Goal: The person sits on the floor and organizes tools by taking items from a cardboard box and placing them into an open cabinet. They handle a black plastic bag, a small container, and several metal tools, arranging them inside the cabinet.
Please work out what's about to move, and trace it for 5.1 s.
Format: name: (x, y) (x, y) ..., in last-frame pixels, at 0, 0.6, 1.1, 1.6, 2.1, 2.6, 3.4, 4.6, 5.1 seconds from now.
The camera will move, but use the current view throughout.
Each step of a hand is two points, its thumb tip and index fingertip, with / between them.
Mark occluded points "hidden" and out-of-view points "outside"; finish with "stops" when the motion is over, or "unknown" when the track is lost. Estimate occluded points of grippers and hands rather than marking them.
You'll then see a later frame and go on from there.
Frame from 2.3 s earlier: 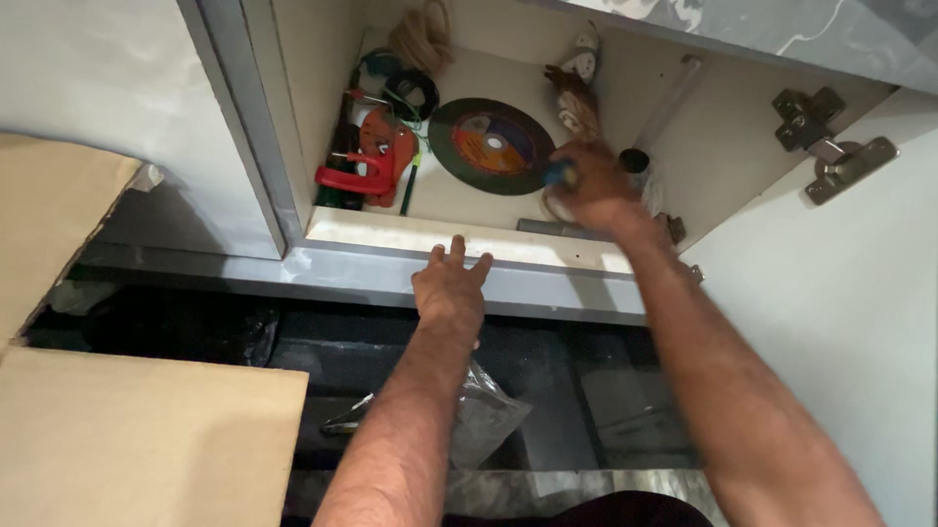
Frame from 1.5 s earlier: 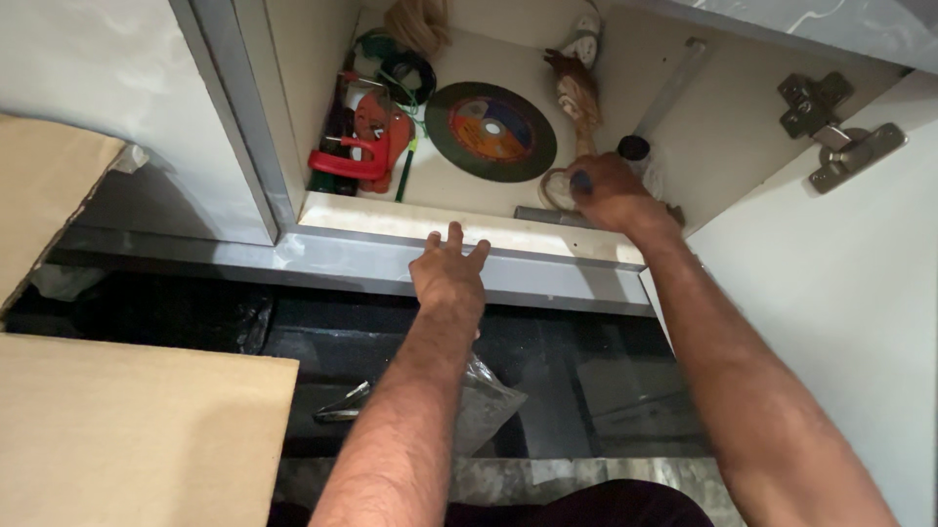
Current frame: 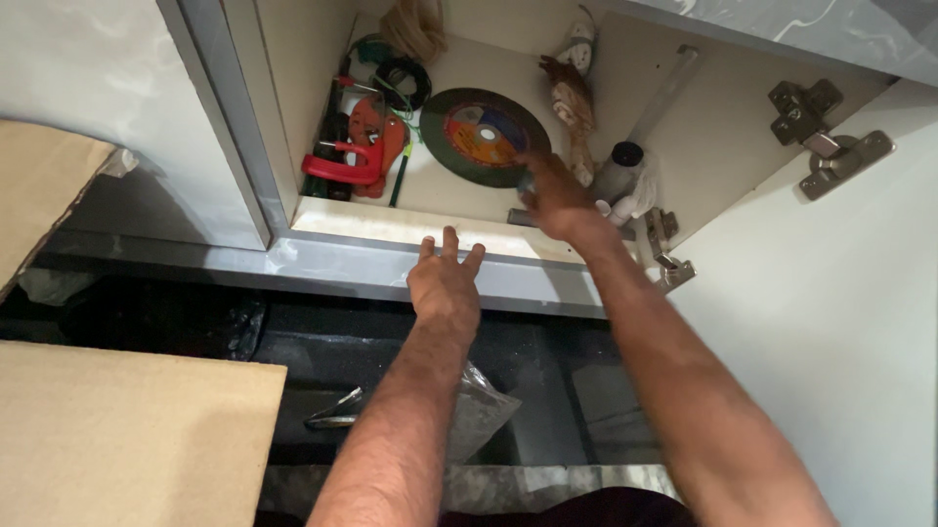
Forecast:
left hand: (449, 317)/(481, 240) (452, 296)/(482, 239) (452, 299)/(480, 240) (447, 300)/(478, 241) (450, 305)/(478, 241) (453, 300)/(479, 240) (464, 285)/(447, 248) outside outside
right hand: (525, 197)/(523, 155) (511, 200)/(504, 177) (499, 199)/(508, 170) (498, 200)/(511, 168) (516, 174)/(532, 150) (533, 194)/(532, 184) (473, 224)/(477, 213) outside outside

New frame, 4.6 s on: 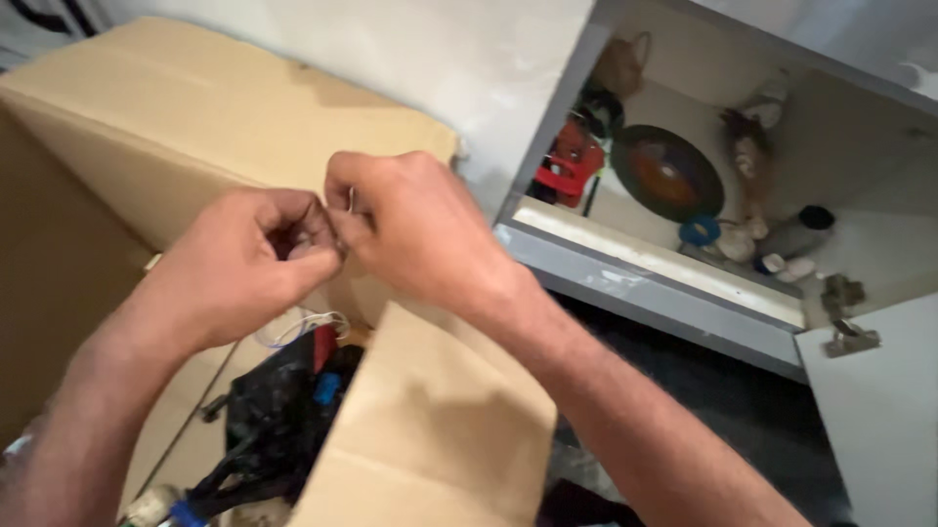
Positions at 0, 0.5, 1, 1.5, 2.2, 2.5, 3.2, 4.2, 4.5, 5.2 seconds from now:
round cream tape measure: hidden (270, 505) (270, 505) (270, 505) (270, 505) (270, 505) (292, 498) (187, 307) (214, 296) (597, 242)
black plastic bag: (278, 417) (304, 440) (316, 424) (269, 398) (223, 373) (222, 383) stops
left hand: (336, 256)/(309, 263) (272, 383)/(263, 375) (302, 414)/(291, 411) (231, 345)/(222, 328) (280, 389)/(271, 383) (311, 466)/(302, 456) (321, 494)/(314, 472) (209, 253)/(227, 295) (242, 216)/(276, 282) (616, 304)/(585, 180)
right hand: (345, 213)/(344, 205) (181, 331)/(174, 322) (254, 332)/(246, 323) (233, 337)/(242, 316) (266, 328)/(256, 319) (259, 314)/(251, 309) (258, 322)/(248, 308) (196, 281)/(211, 253) (247, 269)/(235, 221) (621, 225)/(614, 200)

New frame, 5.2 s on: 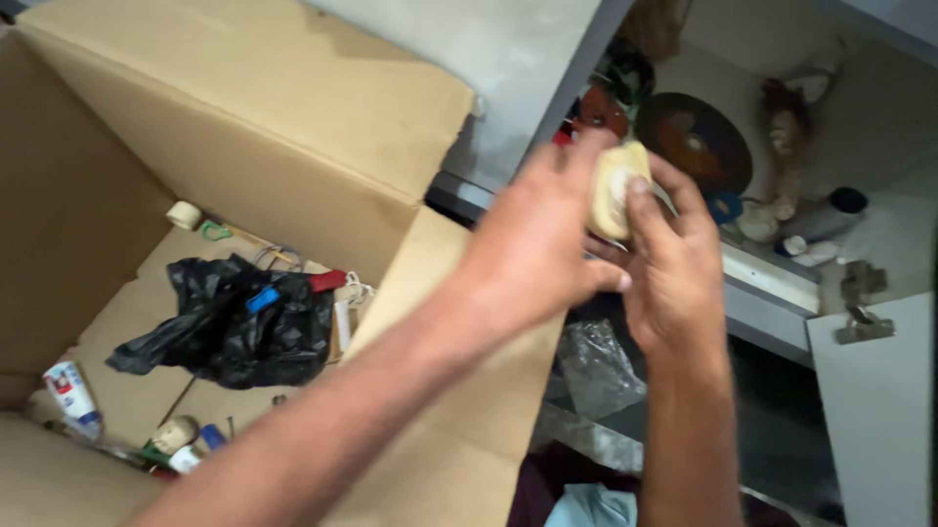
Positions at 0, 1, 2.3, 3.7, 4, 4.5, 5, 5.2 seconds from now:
small blue tape roll: (724, 206) (724, 206) (726, 191) (732, 174) (753, 193) (757, 202) (754, 203) (749, 190)
round cream tape measure: (619, 190) (698, 261) (708, 238) (705, 206) (700, 191) (698, 189) (711, 200) (715, 201)
left hand: (631, 263)/(610, 131) (675, 290)/(671, 244) (691, 267)/(681, 219) (700, 237)/(679, 195) (694, 210)/(686, 166) (690, 206)/(690, 178) (697, 231)/(701, 190) (697, 235)/(700, 192)
right hand: (643, 184)/(636, 158) (748, 234)/(774, 213) (715, 206)/(728, 179) (724, 182)/(753, 158) (752, 196)/(780, 175) (759, 206)/(787, 182) (752, 207)/(780, 183) (744, 198)/(772, 173)

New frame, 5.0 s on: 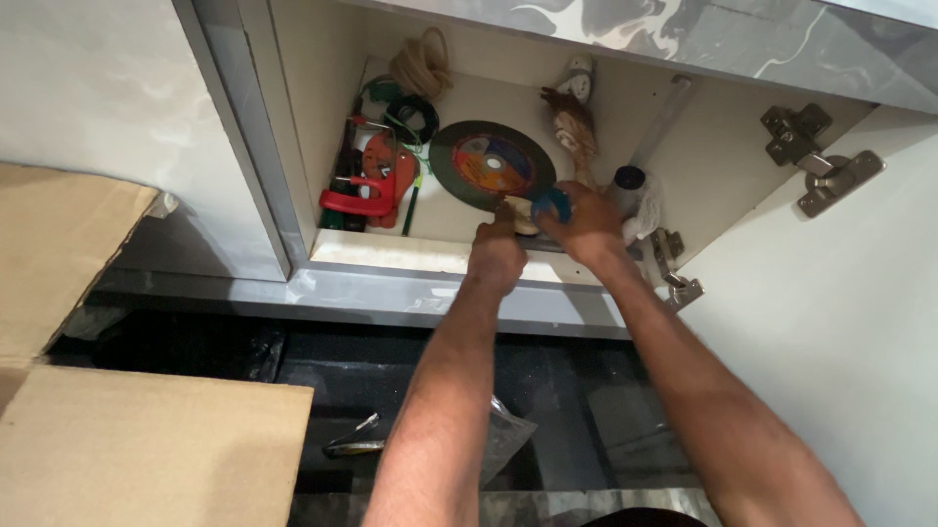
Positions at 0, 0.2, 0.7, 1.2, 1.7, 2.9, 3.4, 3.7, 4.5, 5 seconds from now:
small blue tape roll: (551, 206) (543, 196) (522, 203) (527, 202) (506, 209) stops
round cream tape measure: (517, 215) (520, 215) (512, 215) (514, 212) (498, 220) stops
left hand: (514, 249)/(504, 209) (514, 253)/(503, 211) (505, 253)/(510, 229) (512, 257)/(505, 220) (504, 258)/(503, 215) outside outside outside outside outside
right hand: (541, 215)/(558, 185) (532, 209)/(548, 178) (514, 212)/(523, 184) (520, 225)/(540, 157) (512, 219)/(520, 171) outside outside outside outside outside

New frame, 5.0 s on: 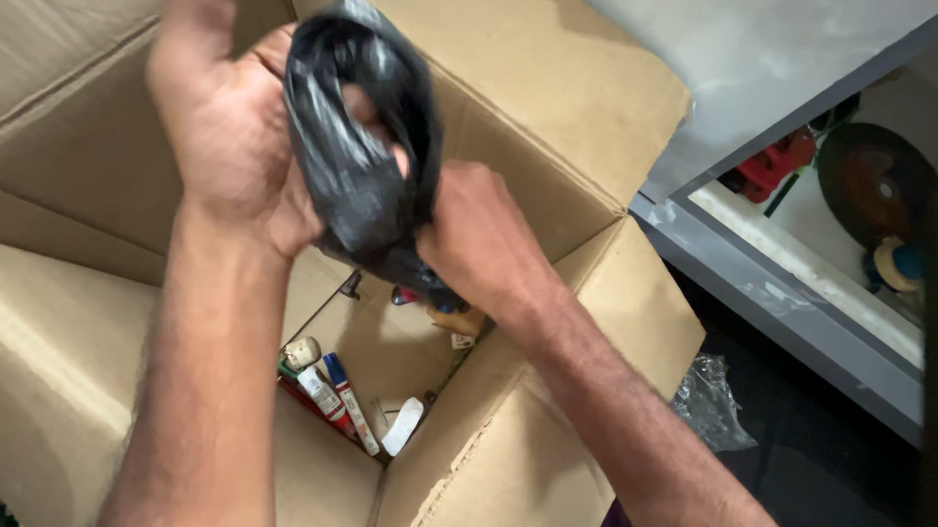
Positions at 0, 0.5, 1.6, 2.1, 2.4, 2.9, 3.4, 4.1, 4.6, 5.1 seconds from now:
black plastic bag: (366, 154) (354, 165) (379, 141) (684, 169) (890, 233) outside (802, 464) (790, 463) stops
metal bolt: hidden hidden hidden (466, 192) (570, 202) (889, 353) (866, 362) (851, 368) (853, 366) (890, 297)
left hand: (282, 17)/(354, 74) (355, 186)/(330, 165) (392, 258)/(386, 250) (446, 211)/(443, 189) (561, 223)/(544, 196) (857, 381)/(833, 339) (801, 431)/(792, 412) (829, 367)/(835, 352) (827, 358)/(817, 320) (742, 324)/(751, 308)
right hand: (418, 214)/(395, 175) (477, 198)/(457, 129) (495, 178)/(479, 117) (644, 182)/(669, 169) (755, 246)/(806, 205) outside (779, 479)/(790, 457) (756, 455)/(820, 431) (868, 363)/(865, 351) (877, 298)/(887, 287)

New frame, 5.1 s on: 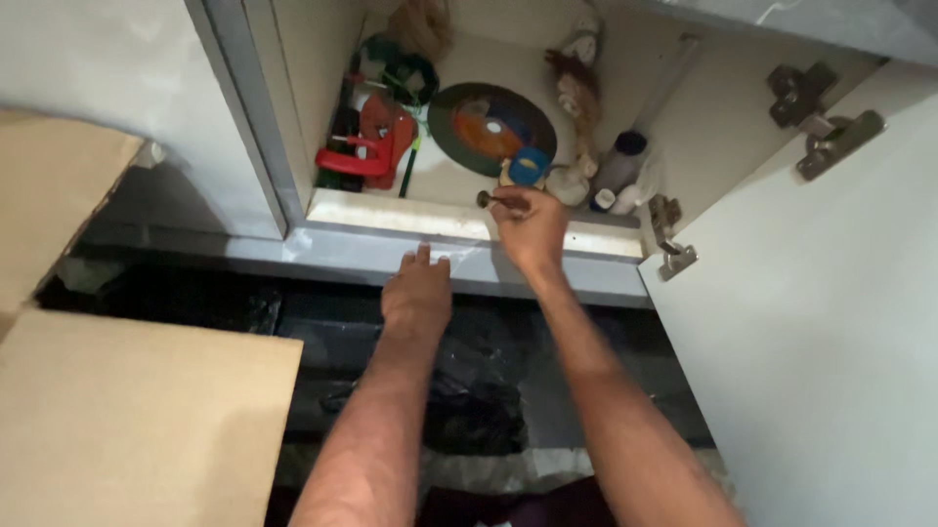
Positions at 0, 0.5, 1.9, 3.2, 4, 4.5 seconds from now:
black plastic bag: (472, 403) (472, 403) (472, 403) (458, 400) (530, 385) (563, 396)
metal bolt: (497, 201) (490, 197) (485, 182) stops
glossy filled black plastic bag: (198, 300) (198, 300) (198, 300) (212, 305) (337, 331) (358, 347)
left hand: (437, 282)/(443, 263) (430, 291)/(450, 256) (438, 321)/(448, 254) (324, 305)/(294, 291) (379, 376)/(346, 347) (315, 309)/(259, 298)
right hand: (495, 206)/(496, 193) (496, 192)/(494, 185) (478, 186)/(492, 194) (471, 363)/(482, 327) (568, 340)/(564, 328) (588, 351)/(587, 331)

